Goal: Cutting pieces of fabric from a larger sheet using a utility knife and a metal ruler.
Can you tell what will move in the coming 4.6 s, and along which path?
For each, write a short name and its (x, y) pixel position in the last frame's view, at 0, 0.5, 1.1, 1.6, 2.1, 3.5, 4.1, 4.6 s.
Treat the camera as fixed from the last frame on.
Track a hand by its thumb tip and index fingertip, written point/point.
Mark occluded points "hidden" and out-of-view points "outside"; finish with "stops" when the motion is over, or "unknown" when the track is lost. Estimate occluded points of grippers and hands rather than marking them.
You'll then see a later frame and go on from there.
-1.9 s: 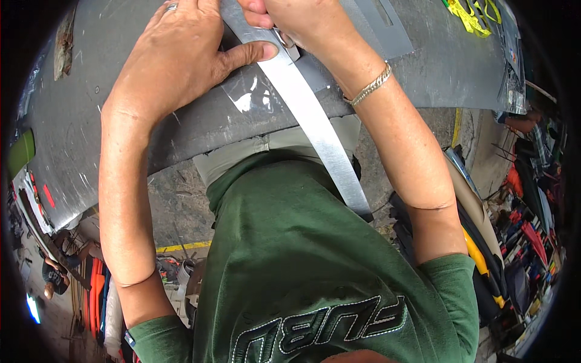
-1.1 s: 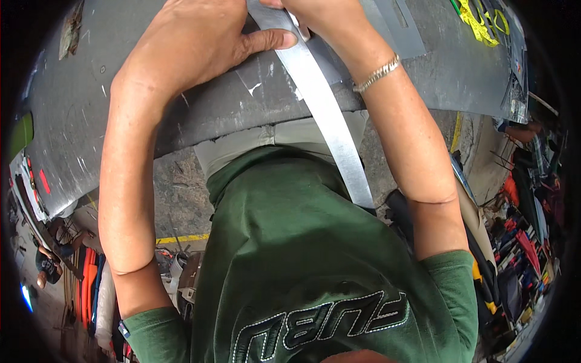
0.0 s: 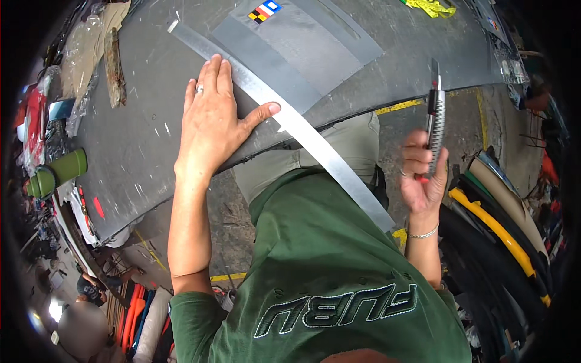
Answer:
long metal ruler: (283, 113) (272, 102) (398, 39) (417, 42) (348, 62) (289, 84) stops
black utility knife: (436, 118) (360, 183) (448, 163) (448, 160) (404, 146) (359, 143) (368, 138) (369, 140)
gray fabric panel with flag patch: (295, 50) (295, 50) (275, 23) (286, 39) (308, 37) (323, 32) stops
left hand: (278, 110)/(222, 61) (264, 94)/(217, 59) (288, 84)/(276, 60) (245, 80)/(223, 47) (267, 73)/(244, 26) (280, 76)/(238, 31) (282, 80)/(238, 34) (276, 75)/(241, 29)
right hand: (449, 149)/(421, 126) (349, 191)/(359, 178) (436, 151)/(440, 149) (436, 143)/(436, 145) (375, 138)/(378, 137) (336, 142)/(339, 137) (343, 139)/(345, 140) (341, 142)/(344, 140)

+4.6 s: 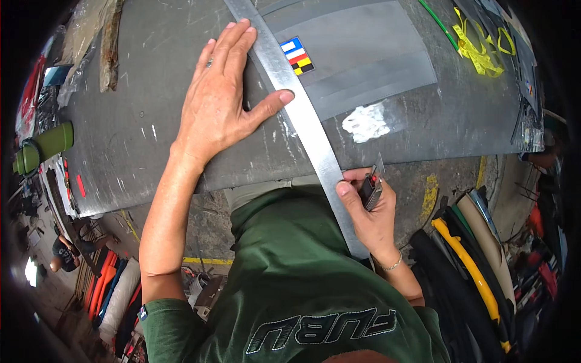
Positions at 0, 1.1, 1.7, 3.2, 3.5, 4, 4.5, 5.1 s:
long metal ruler: (300, 109) (304, 107) (301, 106) (308, 114) (306, 111) (306, 112) (307, 117) (314, 125)
black utility knife: (371, 188) (375, 186) (373, 187) (378, 184) (376, 186) (375, 185) (373, 186) (377, 156)
left hand: (288, 93)/(258, 28) (300, 110)/(248, 26) (296, 110)/(256, 35) (231, 72)/(243, 22) (232, 65)/(238, 24) (289, 96)/(252, 24) (297, 103)/(263, 38) (308, 105)/(271, 43)
right hand: (342, 185)/(345, 180) (345, 183)/(349, 180) (344, 183)/(349, 179) (346, 179)/(351, 176) (346, 182)/(351, 178) (344, 181)/(348, 177) (344, 182)/(348, 178) (378, 188)/(392, 138)

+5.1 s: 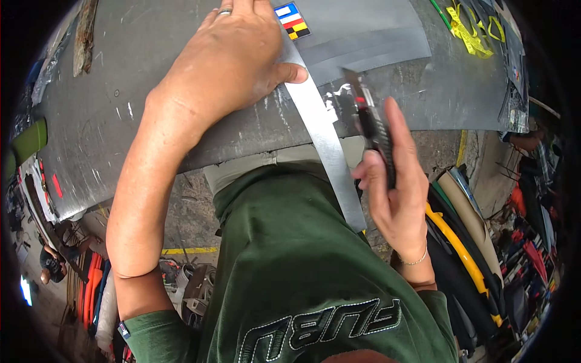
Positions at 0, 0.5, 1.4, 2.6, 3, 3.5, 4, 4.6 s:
black utility knife: (373, 125) (337, 106) (336, 101) (410, 102) (463, 44) (323, 28) (309, 54) (310, 55)
left hand: (299, 72)/(261, 9) (303, 79)/outside (294, 73)/(257, 2) (298, 71)/(257, 1) (295, 72)/(256, 1) (296, 72)/outside (297, 71)/outside (300, 72)/(252, 6)
right hand: (374, 159)/(389, 107) (359, 144)/(347, 88) (369, 149)/(345, 84) (407, 135)/(410, 71) (467, 33)/(424, 5) unknown

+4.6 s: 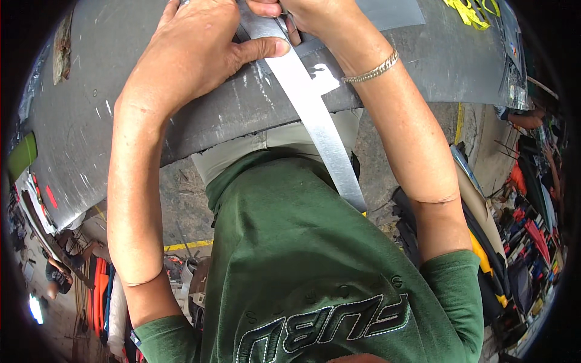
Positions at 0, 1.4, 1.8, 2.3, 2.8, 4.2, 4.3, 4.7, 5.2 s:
long metal ruler: (290, 73) (286, 63) (284, 69) (277, 63) (270, 57) (394, 25) (420, 20) (370, 23) (282, 39)
black utility knife: (291, 27) (416, 19) (447, 90) (409, 97) (374, 140) (430, 155) (439, 169) (409, 162) (354, 156)
gray fabric panel with flag patch: (386, 14) (386, 14) (386, 14) (386, 14) (386, 14) outside (267, 2) (320, 15) (332, 11)
left hand: (283, 46)/outside (278, 50)/outside (284, 67)/outside unknown

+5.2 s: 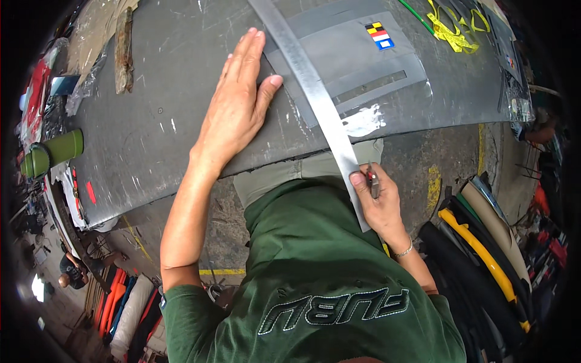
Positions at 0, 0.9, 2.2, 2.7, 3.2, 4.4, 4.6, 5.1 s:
long metal ruler: (313, 86) (305, 97) (309, 102) (306, 97) (304, 94) stops
black utility knife: (372, 181) (370, 162) (371, 163) (370, 167) (370, 174) (373, 169) stops
left hand: (286, 80)/(262, 34) (311, 92)/(290, 23) (295, 100)/(261, 32) (295, 95)/(272, 31) (297, 96)/(269, 32) (246, 63)/(255, 19) (249, 63)/(252, 19) (294, 84)/(274, 41)
right hand: (356, 174)/(361, 177) (346, 159)/(346, 155) (345, 159)/(347, 157) (345, 161)/(349, 160) stops

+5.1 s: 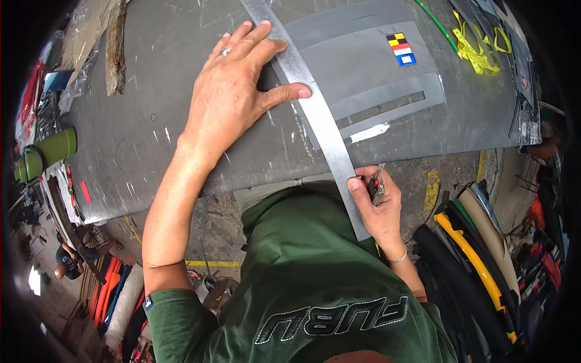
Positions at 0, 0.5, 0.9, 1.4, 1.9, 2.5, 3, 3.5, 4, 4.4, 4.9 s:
long metal ruler: (313, 102) (310, 93) (314, 98) (307, 96) (309, 97) (311, 96) (313, 96) (310, 87) stops
black utility knife: (376, 186) (414, 173) (383, 155) (342, 183) (342, 183) (347, 183) (362, 106) (323, 64) (321, 63) (316, 57) (318, 60)
left hand: (301, 93)/(282, 43) (306, 100)/(293, 49) (305, 98)/(293, 49) (305, 97)/(288, 48) (304, 96)/(279, 37) (308, 97)/(297, 54) (309, 102)/(298, 56) stops
right hand: (351, 181)/(357, 175) (405, 187)/(418, 158) (362, 163)/(386, 145) (340, 197)/(349, 162) (345, 196)/(351, 160) (342, 195)/(353, 156) (374, 139)/(377, 88) (348, 103)/(329, 48) (346, 104)/(327, 50) (350, 91)/(322, 40) (352, 96)/(321, 46)

